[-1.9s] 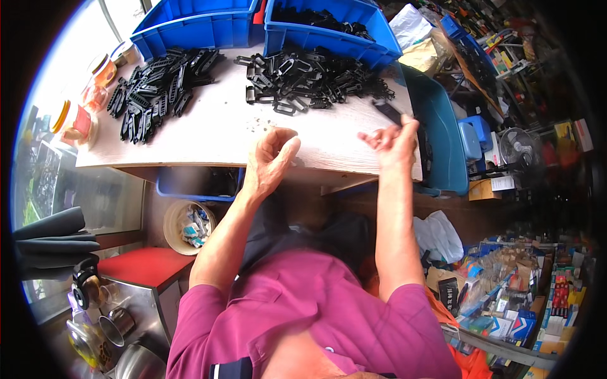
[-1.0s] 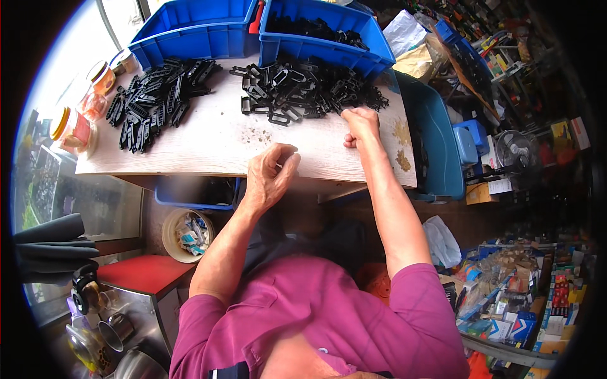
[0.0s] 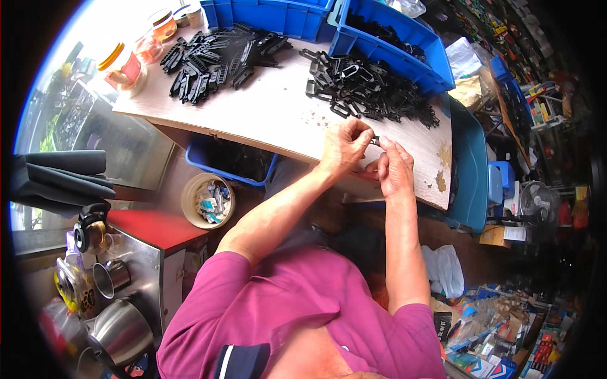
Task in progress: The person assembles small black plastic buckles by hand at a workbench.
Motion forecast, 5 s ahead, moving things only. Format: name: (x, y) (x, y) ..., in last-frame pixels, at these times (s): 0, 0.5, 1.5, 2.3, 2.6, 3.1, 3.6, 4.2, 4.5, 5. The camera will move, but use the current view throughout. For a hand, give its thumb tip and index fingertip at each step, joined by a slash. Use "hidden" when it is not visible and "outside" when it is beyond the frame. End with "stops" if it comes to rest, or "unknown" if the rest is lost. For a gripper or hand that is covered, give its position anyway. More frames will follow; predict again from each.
small black plastic clip: (376, 141) (372, 144) (374, 145) (376, 147) (372, 142) (361, 136) hidden hidden hidden hidden
black plastic buckle body: hidden hidden (284, 84) (292, 110) (299, 112) (343, 137) (338, 140) (335, 128) stops
left hand: (372, 132)/(368, 137) (254, 85)/(246, 72) (279, 96)/(276, 86) (303, 113)/(289, 113) (300, 122)/(294, 109) (340, 145)/(346, 133) (348, 144)/(349, 136) (343, 135)/(337, 128) stops
right hand: (385, 139)/(378, 144) (381, 144)/(381, 146) (385, 143)/(383, 148) (386, 146)/(383, 151) (383, 141)/(380, 146) (375, 133)/(374, 143) (360, 137)/(360, 144) (376, 121)/(382, 116) (371, 121)/(375, 115) (367, 122)/(372, 122)

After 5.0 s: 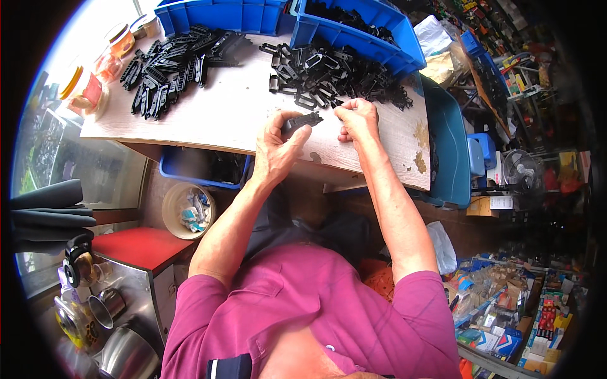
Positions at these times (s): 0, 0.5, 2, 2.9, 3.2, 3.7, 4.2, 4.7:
black plastic buckle body: (302, 121) (301, 121) (312, 119) (323, 134) (330, 133) (322, 138) hidden hidden
black plastic buckle frame: hidden (340, 107) (333, 124) (334, 126) (335, 125) (326, 139) hidden hidden
left hand: (308, 130)/(303, 120) (307, 128)/(302, 117) (318, 127)/(310, 114) (320, 143)/(321, 132) (327, 130)/(322, 130) (319, 132)/(317, 134) (327, 136)/(326, 132) (328, 137)/(327, 133)
right hand: (336, 110)/(342, 109) (349, 108)/(349, 108) (333, 124)/(329, 133) (344, 127)/(344, 128) (343, 128)/(341, 132) (338, 130)/(326, 144) (442, 122)/(423, 122) (365, 90)/(368, 105)

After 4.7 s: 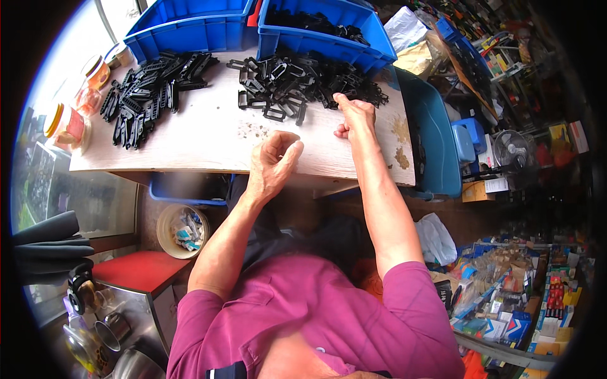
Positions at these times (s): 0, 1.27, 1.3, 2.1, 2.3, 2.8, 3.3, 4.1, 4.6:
small black plastic clip: hidden (316, 141) (314, 144) (314, 140) (314, 139) (317, 135) (303, 136) hidden hidden
black plastic buckle body: hidden (171, 96) (171, 96) (194, 106) (199, 109) (222, 120) (291, 140) (292, 140) (268, 130)
left hand: (300, 146)/(300, 142) (309, 133)/(307, 137) (307, 135)/(305, 138) (198, 105)/(191, 96) (197, 112)/(191, 114) (227, 128)/(220, 122) (297, 148)/(294, 136) (288, 136)/(289, 137) (277, 135)/(270, 124)
right hand: (336, 92)/(341, 107) (321, 131)/(321, 140) (321, 133)/(321, 142) (324, 132)/(326, 138) (323, 132)/(325, 138) (328, 129)/(328, 136) (314, 129)/(315, 136) (310, 129)/(311, 134) (305, 116)/(305, 123)

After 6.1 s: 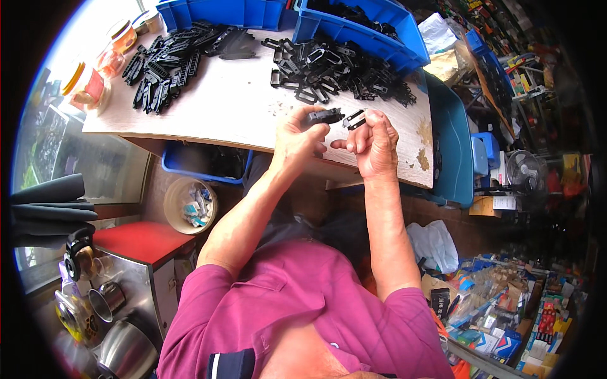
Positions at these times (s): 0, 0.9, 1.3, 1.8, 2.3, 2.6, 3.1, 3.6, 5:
black plastic buckle body: (323, 117) (337, 130) (334, 129) (407, 115) hidden hidden hidden hidden hidden
black plastic buckle frame: (355, 119) (343, 122) (338, 128) (407, 115) hidden hidden hidden hidden hidden
small black plastic clip: hidden hidden hidden hidden (364, 96) (370, 101) (353, 118) (347, 122) (335, 125)
left hand: (326, 126)/(324, 113) (339, 127)/(335, 128) (326, 124)/(327, 125) (333, 129)/(332, 128) (334, 135)/(335, 133) (336, 135)/(336, 133) (349, 116)/(347, 116) (343, 112)/(344, 115) (243, 80)/(236, 71)
right hand: (372, 114)/(365, 119) (355, 122)/(350, 125) (350, 122)/(338, 135) (419, 123)/(405, 135) (381, 92)/(379, 103) (375, 93)/(375, 101) (360, 114)/(357, 114) (353, 115)/(351, 117) (345, 120)/(346, 127)

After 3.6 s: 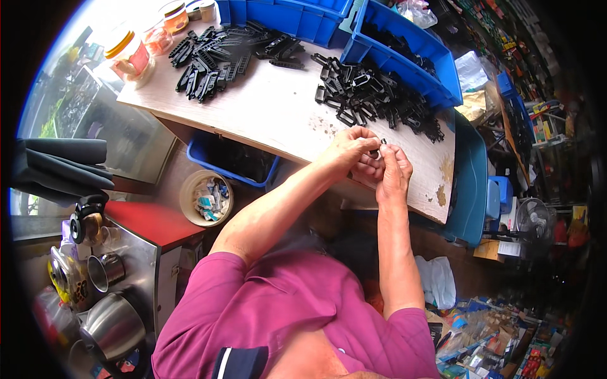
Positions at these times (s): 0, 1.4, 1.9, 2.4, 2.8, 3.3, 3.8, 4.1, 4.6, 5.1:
small black plastic clip: (379, 149) (367, 149) (372, 143) (358, 145) (359, 148) hidden hidden hidden hidden hidden
black plastic buckle body: hidden (287, 77) (316, 117) (348, 145) (349, 148) (347, 147) (322, 123) (330, 119) (334, 133) (315, 163)
black plastic buckle frame: hidden hidden hidden hidden hidden hidden (346, 118) (346, 114) (341, 140) (335, 174)
left hand: (377, 139)/(377, 141) (287, 89)/(282, 79) (322, 123)/(319, 113) (346, 154)/(350, 140) (344, 157)/(349, 143) (342, 142)/(342, 142) (328, 129)/(324, 119) (334, 127)/(330, 118) (339, 138)/(337, 129) (320, 175)/(316, 159)
right hand: (386, 143)/(383, 144) (378, 146)/(378, 153) (386, 142)/(382, 148) (370, 142)/(370, 150) (370, 144)/(370, 150) (363, 138)/(366, 144) (344, 126)/(351, 118) (344, 121)/(354, 115) (336, 153)/(338, 150) (329, 178)/(325, 183)

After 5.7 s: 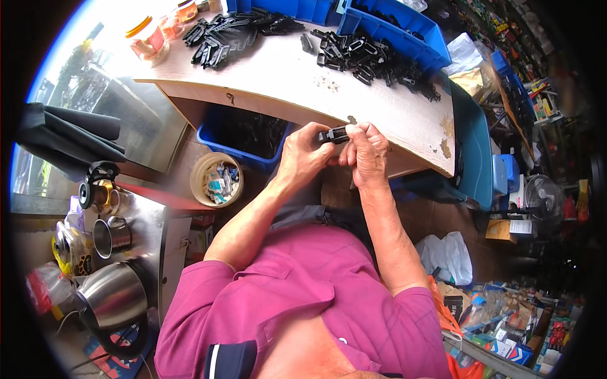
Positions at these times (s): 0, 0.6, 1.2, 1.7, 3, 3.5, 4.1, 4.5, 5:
black plastic buckle body: (331, 136) (338, 139) (385, 134) hidden hidden hidden hidden hidden hidden
black plastic buckle frame: (340, 133) (340, 139) (385, 134) hidden hidden hidden hidden hidden hidden
black plastic buckle body: (307, 44) (307, 44) (307, 44) (307, 44) (307, 44) (300, 40) (301, 51) (299, 59) (355, 95)
left hand: (330, 143)/(329, 134) (331, 135)/(331, 140) (375, 133)/(373, 122) (355, 101)/(352, 96) (361, 89)/(361, 89) (306, 45)/(297, 42) (301, 56)/(294, 53) (292, 63)/(292, 55) (353, 102)/(353, 93)
right hand: (350, 127)/(352, 135) (349, 132)/(348, 145) (404, 128)/(390, 139) (441, 104)/(437, 111) (383, 99)/(382, 105) (386, 100)/(385, 106) (386, 101)/(386, 107) (387, 100)/(386, 106) (388, 93)/(386, 99)

